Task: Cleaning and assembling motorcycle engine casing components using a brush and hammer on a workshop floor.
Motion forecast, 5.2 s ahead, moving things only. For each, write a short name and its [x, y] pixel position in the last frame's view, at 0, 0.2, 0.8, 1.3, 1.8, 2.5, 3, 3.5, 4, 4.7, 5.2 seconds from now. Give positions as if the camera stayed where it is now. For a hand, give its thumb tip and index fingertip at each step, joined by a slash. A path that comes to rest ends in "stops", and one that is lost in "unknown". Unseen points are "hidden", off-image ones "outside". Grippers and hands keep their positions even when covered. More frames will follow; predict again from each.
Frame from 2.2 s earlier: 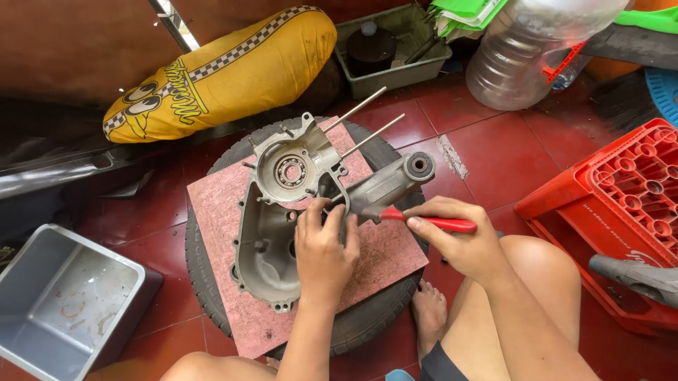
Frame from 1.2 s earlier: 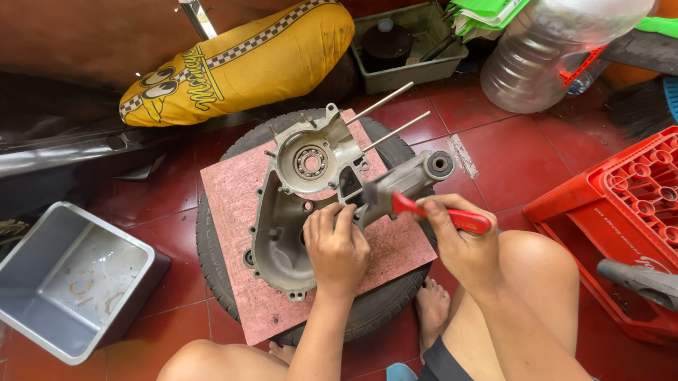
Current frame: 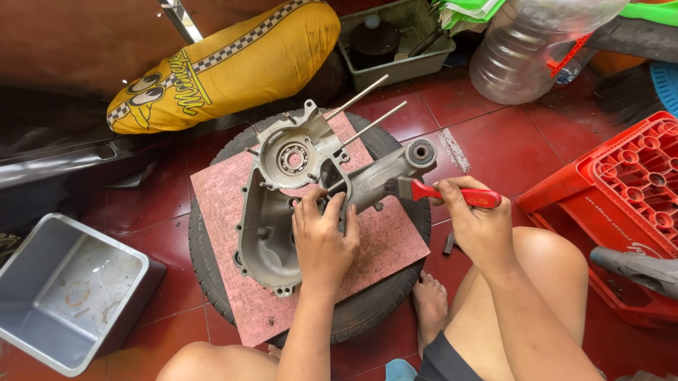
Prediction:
gray metal engine casing: [307, 194] [308, 193] [314, 199] [315, 200] [315, 203] stops
red-handled brush: [440, 194] [446, 196] [428, 199] [429, 193] [389, 214] [336, 172] [344, 171] [370, 183] [378, 183] [385, 184] [389, 192]
left hand: [351, 206]/[344, 195] [350, 205]/[341, 194] [360, 222]/[351, 195] [359, 229]/[348, 193] [361, 229]/[315, 186] [364, 229]/[317, 184] [361, 228]/[318, 184] [362, 230]/[313, 184] [364, 231]/[316, 185] [359, 228]/[313, 186] [355, 218]/[318, 183]
right hand: [442, 182]/[432, 191] [445, 187]/[434, 191] [424, 186]/[412, 194] [429, 182]/[417, 187] [381, 212]/[376, 210] [314, 174]/[347, 187] [319, 164]/[344, 181] [351, 171]/[355, 187] [370, 172]/[369, 184] [376, 174]/[372, 183] [383, 182]/[378, 192]

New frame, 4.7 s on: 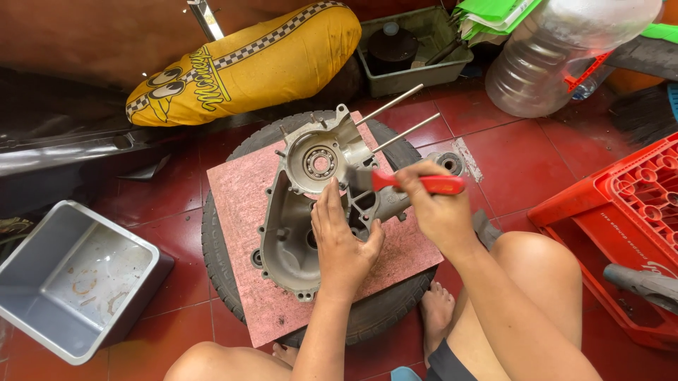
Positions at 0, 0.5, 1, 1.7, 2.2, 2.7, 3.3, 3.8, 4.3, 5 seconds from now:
gray metal engine casing: [331, 201] [331, 199] [331, 199] [333, 200] [335, 203] [340, 215] [356, 232] [362, 247] [367, 251] [309, 227]
red-handled brush: [408, 182] [412, 190] [403, 192] [416, 179] [421, 178] [423, 194] [419, 191] [430, 214] [435, 212] [375, 213]
left hand: [377, 225]/[335, 180] [374, 215]/[340, 178] [354, 209]/[341, 177] [348, 206]/[345, 181] [352, 194]/[350, 189] [360, 213]/[361, 209] [375, 243]/[385, 243] [317, 246]/[332, 218] [328, 317]/[364, 270] [238, 282]/[276, 234]
right hand: [400, 171]/[395, 180] [407, 179]/[401, 189] [398, 181]/[393, 191] [416, 168]/[404, 173] [426, 165]/[414, 173] [427, 173]/[416, 190] [437, 146]/[427, 138] [452, 166]/[443, 163] [459, 168]/[448, 182] [402, 171]/[391, 175]

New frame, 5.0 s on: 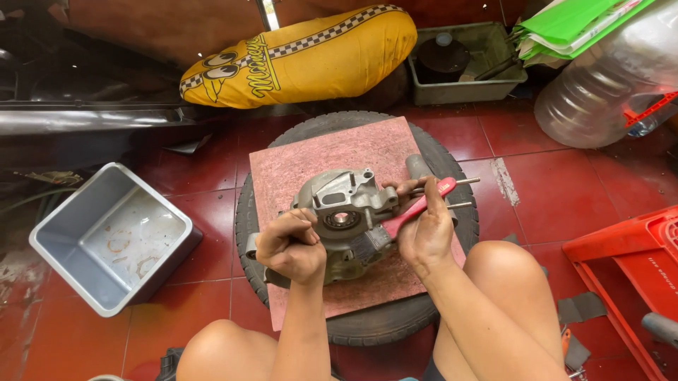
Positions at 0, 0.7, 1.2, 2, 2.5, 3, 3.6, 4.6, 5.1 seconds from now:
gray metal engine casing: [341, 224] [350, 243] [351, 247] [344, 247] [344, 247] [341, 251] [336, 252] [338, 258] [338, 253]
red-handled brush: [405, 219] [447, 253] [480, 281] [454, 304] [475, 287] [470, 286] [502, 293] [495, 308] [521, 292]
left hand: [272, 268]/[310, 227] [354, 255]/[352, 268] [430, 322]/[418, 339] [388, 280]/[408, 273] [405, 294]/[416, 271] [437, 287]/[425, 245] [437, 281]/[440, 256] [437, 278]/[430, 236] [435, 292]/[439, 269]
right hand: [438, 181]/[426, 183] [465, 213]/[434, 209] [467, 292]/[468, 276] [439, 323]/[438, 302] [465, 286]/[455, 287] [460, 290]/[452, 286] [491, 301]/[487, 295] [491, 323]/[484, 311] [514, 292]/[512, 287]

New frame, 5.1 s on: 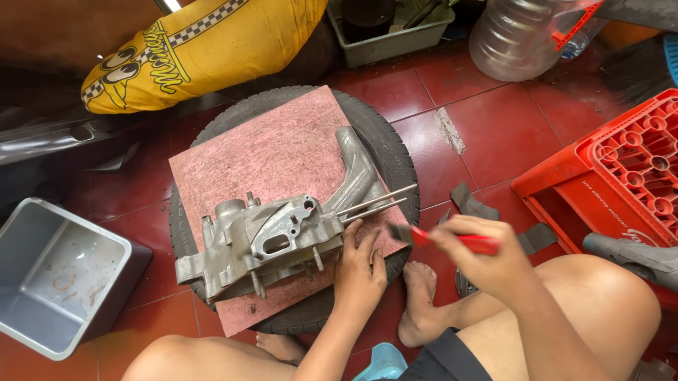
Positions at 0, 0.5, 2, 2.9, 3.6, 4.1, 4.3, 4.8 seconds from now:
gray metal engine casing: [271, 238] [271, 238] [269, 243] [283, 254] [285, 179] [254, 168] [252, 168] [258, 167]
red-handled brush: [443, 239] [379, 250] [423, 228] [377, 229] [348, 228] [327, 213] [328, 202] [284, 214]
left hand: [378, 255]/[378, 232] [365, 254]/[369, 239] [344, 216]/[359, 196] [382, 256]/[382, 263] [346, 229]/[333, 225] [262, 236]/[265, 216] [248, 226]/[253, 216] [243, 234]/[261, 223]
right hand: [436, 241]/[435, 237] [371, 256]/[371, 249] [414, 229]/[409, 230] [378, 257]/[362, 229] [349, 230]/[347, 212] [310, 212]/[308, 213] [320, 190]/[330, 206] [287, 225]/[275, 215]

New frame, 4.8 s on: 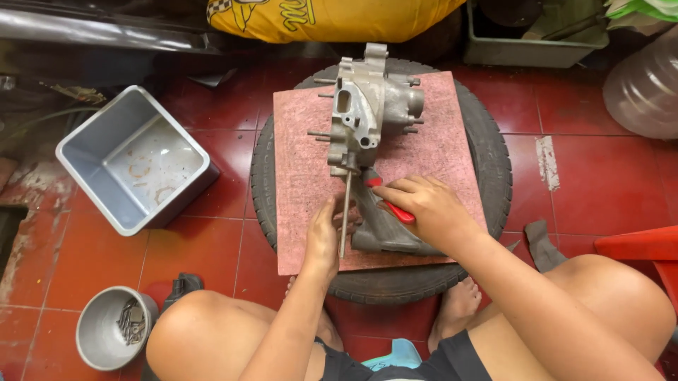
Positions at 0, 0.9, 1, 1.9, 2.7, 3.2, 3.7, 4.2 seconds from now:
red-handled brush: [387, 196] [392, 209] [399, 210] [384, 225] [377, 217] [379, 226] [383, 227] [376, 223]
left hand: [330, 199]/[347, 194] [337, 193]/[338, 186] [337, 194]/[338, 188] [326, 197]/[343, 199] [320, 215]/[345, 206] [321, 212]/[348, 205] [311, 216]/[342, 202] [305, 216]/[341, 201]
right hand: [386, 207]/[378, 193] [388, 218]/[384, 212] [392, 216]/[386, 215] [379, 234]/[376, 227] [372, 221]/[365, 221] [374, 229]/[369, 233] [378, 227]/[375, 235] [374, 224]/[368, 227]

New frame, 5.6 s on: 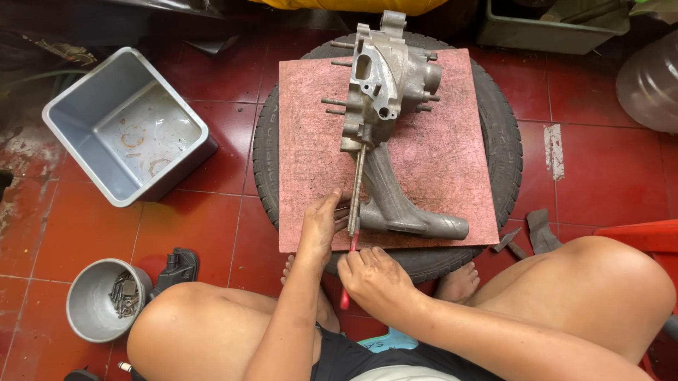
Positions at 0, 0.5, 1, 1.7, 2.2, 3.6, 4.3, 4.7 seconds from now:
gray metal engine casing: [381, 114] [382, 113] [381, 112] [376, 114] [376, 115] [372, 118] [368, 118] [363, 120]
red-handled brush: [350, 265] [398, 254] [451, 225] [462, 218] [460, 204] [481, 201] [501, 225] [523, 227]
left hand: [336, 190]/[354, 197] [345, 192]/[360, 197] [344, 218]/[357, 216] [399, 212]/[400, 199] [400, 215]/[404, 199] [421, 240]/[412, 210] [432, 246]/[431, 220] [439, 252]/[438, 224]
right hand: [355, 267]/[354, 263] [385, 252]/[389, 251] [438, 229]/[430, 227] [450, 216]/[449, 230] [449, 204]/[445, 219] [472, 185]/[461, 208] [489, 209]/[481, 229] [521, 206]/[507, 227]

